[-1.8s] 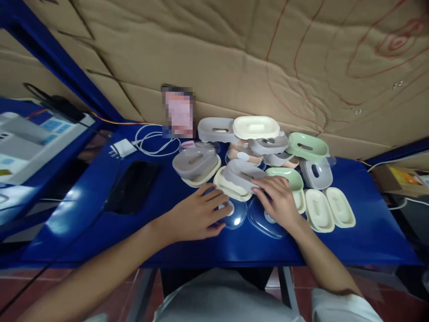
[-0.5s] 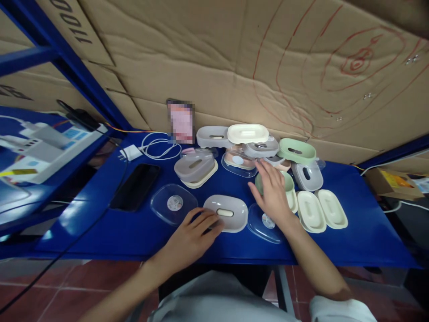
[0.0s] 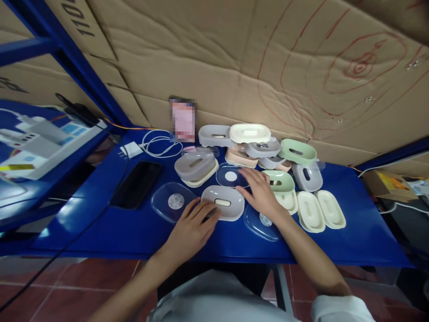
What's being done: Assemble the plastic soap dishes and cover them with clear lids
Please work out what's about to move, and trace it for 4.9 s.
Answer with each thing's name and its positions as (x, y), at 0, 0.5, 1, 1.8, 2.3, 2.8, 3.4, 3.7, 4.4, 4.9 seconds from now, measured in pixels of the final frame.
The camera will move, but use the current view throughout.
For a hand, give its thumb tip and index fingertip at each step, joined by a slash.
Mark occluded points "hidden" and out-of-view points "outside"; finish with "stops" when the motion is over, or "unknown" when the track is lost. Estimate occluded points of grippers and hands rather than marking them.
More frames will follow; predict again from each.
gray slotted soap dish insert: (223, 203) (220, 203) (222, 203) (217, 205) (222, 203) (368, 214) (353, 203) stops
clear plastic lid: (232, 176) (232, 176) (223, 196) (217, 201) (222, 198) (369, 211) (355, 201) stops
clear plastic lid: (263, 222) (263, 222) (263, 222) (263, 222) (263, 222) (263, 222) (234, 196) (223, 184) (217, 182) (217, 182)
green slotted soap dish insert: (277, 182) (277, 182) (277, 182) (277, 182) (277, 182) (277, 182) (277, 182) (260, 180) (244, 201) (250, 186)
cream soap dish base: (286, 201) (286, 201) (286, 201) (286, 201) (286, 201) (286, 201) (286, 201) (286, 201) (281, 193) (267, 196)
left hand: (212, 219)/(222, 214) (211, 216)/(219, 205) (214, 218)/(221, 209) (210, 218)/(214, 211) (209, 219)/(214, 211) (220, 236)/(236, 229) (224, 209)/(227, 200) (219, 199)/(220, 190) (230, 217)/(236, 213) (222, 204)/(233, 204)
right hand: (239, 186)/(237, 174) (251, 187)/(245, 184) (236, 203)/(231, 186) (223, 223)/(213, 201) (229, 217)/(222, 194) (360, 217)/(387, 210) (271, 193)/(267, 184) (254, 193)/(250, 186) (273, 186)/(279, 189) (262, 203)/(261, 195)

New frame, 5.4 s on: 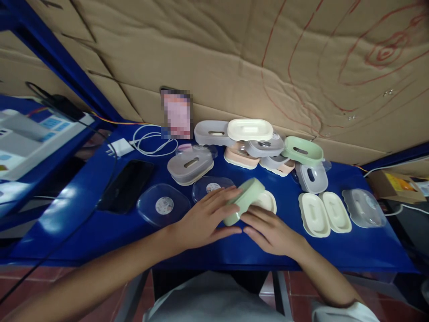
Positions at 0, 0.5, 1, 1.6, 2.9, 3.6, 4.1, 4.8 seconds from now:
clear plastic lid: (212, 190) (212, 190) (212, 190) (212, 190) (233, 188) (234, 197) (351, 188) (340, 172)
clear plastic lid: (164, 206) (164, 206) (164, 206) (164, 206) (164, 206) (164, 206) (164, 206) (188, 214)
green slotted soap dish insert: (244, 200) (251, 206) (252, 203) (249, 196) (234, 191) (236, 200) (349, 192) (338, 175)
cream soap dish base: (264, 203) (254, 221) (254, 217) (249, 198) hidden hidden hidden hidden
left hand: (237, 228)/(241, 209) (243, 227)/(244, 235) (239, 216)/(250, 212) (225, 219)/(241, 201) (237, 206)/(238, 179) (226, 214)/(239, 186) (220, 209)/(224, 201) (191, 246)/(206, 230)
right hand: (246, 229)/(237, 216) (260, 231)/(256, 210) (256, 224)/(250, 210) (257, 213)/(245, 206) (251, 203)/(247, 181) (243, 214)/(241, 186) (341, 209)/(375, 186) (334, 174)/(347, 177)

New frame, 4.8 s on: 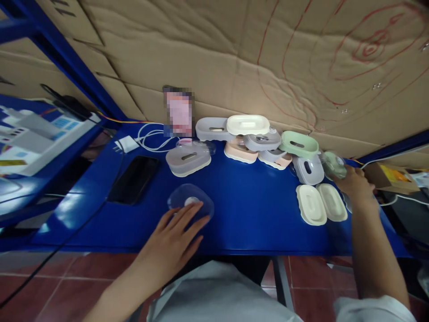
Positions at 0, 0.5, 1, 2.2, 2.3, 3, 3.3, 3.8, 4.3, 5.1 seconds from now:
clear plastic lid: (191, 204) (223, 198) (223, 195) (239, 172) stops
cream soap dish base: (311, 204) (287, 193) (248, 178) (228, 225) (221, 238) (225, 212) (224, 205) (225, 205) (225, 205) (226, 201)
gray slotted soap dish insert: (188, 157) (188, 157) (188, 157) (193, 159) (192, 159) (197, 159) (218, 182) (228, 199) stops
cream soap dish base: (192, 170) (192, 170) (192, 170) (192, 170) (192, 170) (192, 170) (192, 170) (192, 170) (192, 170) (202, 179)
clear plastic lid: (201, 148) (201, 148) (201, 148) (201, 148) (201, 148) (201, 148) (201, 148) (201, 148) (195, 156) (214, 175)
gray slotted soap dish insert: (214, 129) (214, 129) (214, 129) (214, 129) (214, 129) (214, 129) (214, 129) (214, 129) (214, 129) (209, 142)
left hand: (195, 233)/(209, 219) (212, 210)/(225, 195) (213, 211)/(221, 191) (194, 167)/(197, 167) (195, 169)/(195, 166) (197, 167)/(196, 167) (218, 198)/(215, 196) (228, 223)/(236, 209) (195, 167)/(198, 151) (215, 197)/(216, 175)
right hand: (329, 167)/(342, 169) (279, 212)/(272, 204) (257, 195)/(250, 191) (236, 248)/(226, 247) (228, 266)/(222, 261) (228, 232)/(219, 225) (236, 217)/(227, 216) (236, 220)/(230, 201) (237, 219)/(231, 208) (236, 218)/(236, 194)

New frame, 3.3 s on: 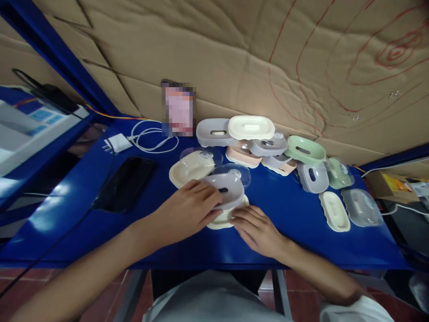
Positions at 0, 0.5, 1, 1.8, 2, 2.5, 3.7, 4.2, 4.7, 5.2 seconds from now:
clear plastic lid: (233, 175) (233, 175) (233, 175) (233, 175) (233, 175) (233, 175) (233, 175) (233, 175) (242, 177) (245, 178)
gray slotted soap dish insert: (221, 191) (231, 209) (227, 211) (228, 210) (228, 210) (230, 210) (380, 178) (355, 175) stops
cream soap dish base: (191, 168) (191, 168) (191, 168) (205, 189) (162, 207) (162, 207) (162, 207) (150, 207) (198, 200) (202, 205)
clear plastic lid: (202, 157) (202, 157) (196, 161) (219, 186) (229, 205) (231, 206) (383, 176) (357, 173) stops
gray slotted soap dish insert: (217, 132) (217, 132) (217, 132) (212, 145) (180, 165) stops
cream soap dish base: (251, 127) (251, 127) (251, 127) (247, 132) (213, 146) stops
left hand: (220, 208)/(217, 205) (229, 233)/(239, 218) (195, 171)/(199, 153) (216, 205)/(218, 181) (225, 224)/(229, 189) (227, 228)/(238, 192) (222, 199)/(228, 185) (209, 189)/(200, 196) (225, 216)/(219, 216) (169, 178)/(185, 172)
right hand: (238, 228)/(229, 227) (238, 230)/(232, 209) (239, 229)/(233, 217) (238, 228)/(240, 202) (237, 227)/(238, 201) (240, 227)/(239, 203) (371, 178)/(400, 176) (358, 171)/(368, 177) (249, 205)/(245, 184) (224, 236)/(212, 219)

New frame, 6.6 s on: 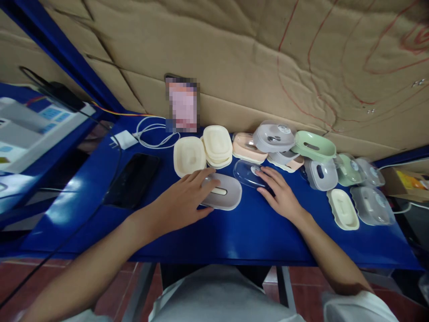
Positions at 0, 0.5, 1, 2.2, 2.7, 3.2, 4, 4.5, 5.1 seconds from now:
clear plastic lid: (251, 174) (233, 187) (234, 185) (401, 214) (395, 232) (391, 245) stops
gray slotted soap dish insert: (220, 191) (232, 192) (234, 189) (395, 217) (391, 234) (388, 247) stops
cream soap dish base: (190, 157) (190, 157) (190, 157) (190, 153) (190, 151) (190, 154) (237, 172) (240, 183) (245, 177)
left hand: (208, 204)/(220, 187) (224, 208)/(233, 173) (223, 202)/(231, 173) (210, 169)/(211, 161) (203, 165)/(202, 158) (206, 173)/(197, 164) (215, 182)/(221, 179) (195, 173)/(209, 163) (204, 175)/(215, 165)
right hand: (261, 190)/(257, 172) (247, 206)/(236, 192) (247, 204)/(238, 191) (355, 228)/(427, 229) unknown

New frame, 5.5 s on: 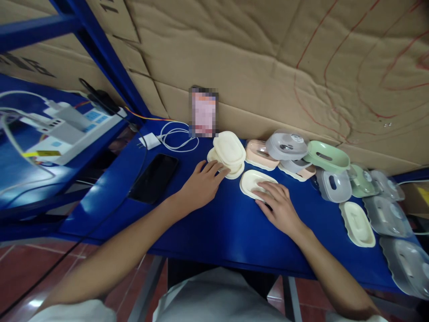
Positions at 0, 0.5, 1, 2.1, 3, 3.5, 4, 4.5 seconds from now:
cream soap dish base: (259, 185) (256, 191) (251, 198) (247, 193) (246, 197) (243, 202) (244, 201) (245, 193)
cream soap dish base: (229, 149) (222, 155) (218, 153) stops
cream soap dish base: (225, 166) (219, 173) (206, 165) stops
pink slotted soap dish insert: (261, 154) (261, 154) (260, 157) (263, 182) (267, 182) (249, 191) (246, 191) (245, 191)
cream soap dish base: (261, 165) (261, 165) (258, 167) hidden (282, 177) (274, 179) stops
left hand: (217, 179)/(228, 171) (227, 188)/(235, 180) (235, 207)/(235, 203) (235, 202)/(244, 188) (229, 201)/(227, 199) (230, 200)/(236, 192) (231, 201)/(232, 196) (231, 202)/(234, 199)
right hand: (259, 201)/(253, 192) (270, 190)/(266, 173) (268, 181)/(271, 162) (274, 191)/(272, 190) (272, 200)/(272, 199) (251, 212)/(246, 204) (252, 211)/(243, 202) (268, 188)/(260, 177)

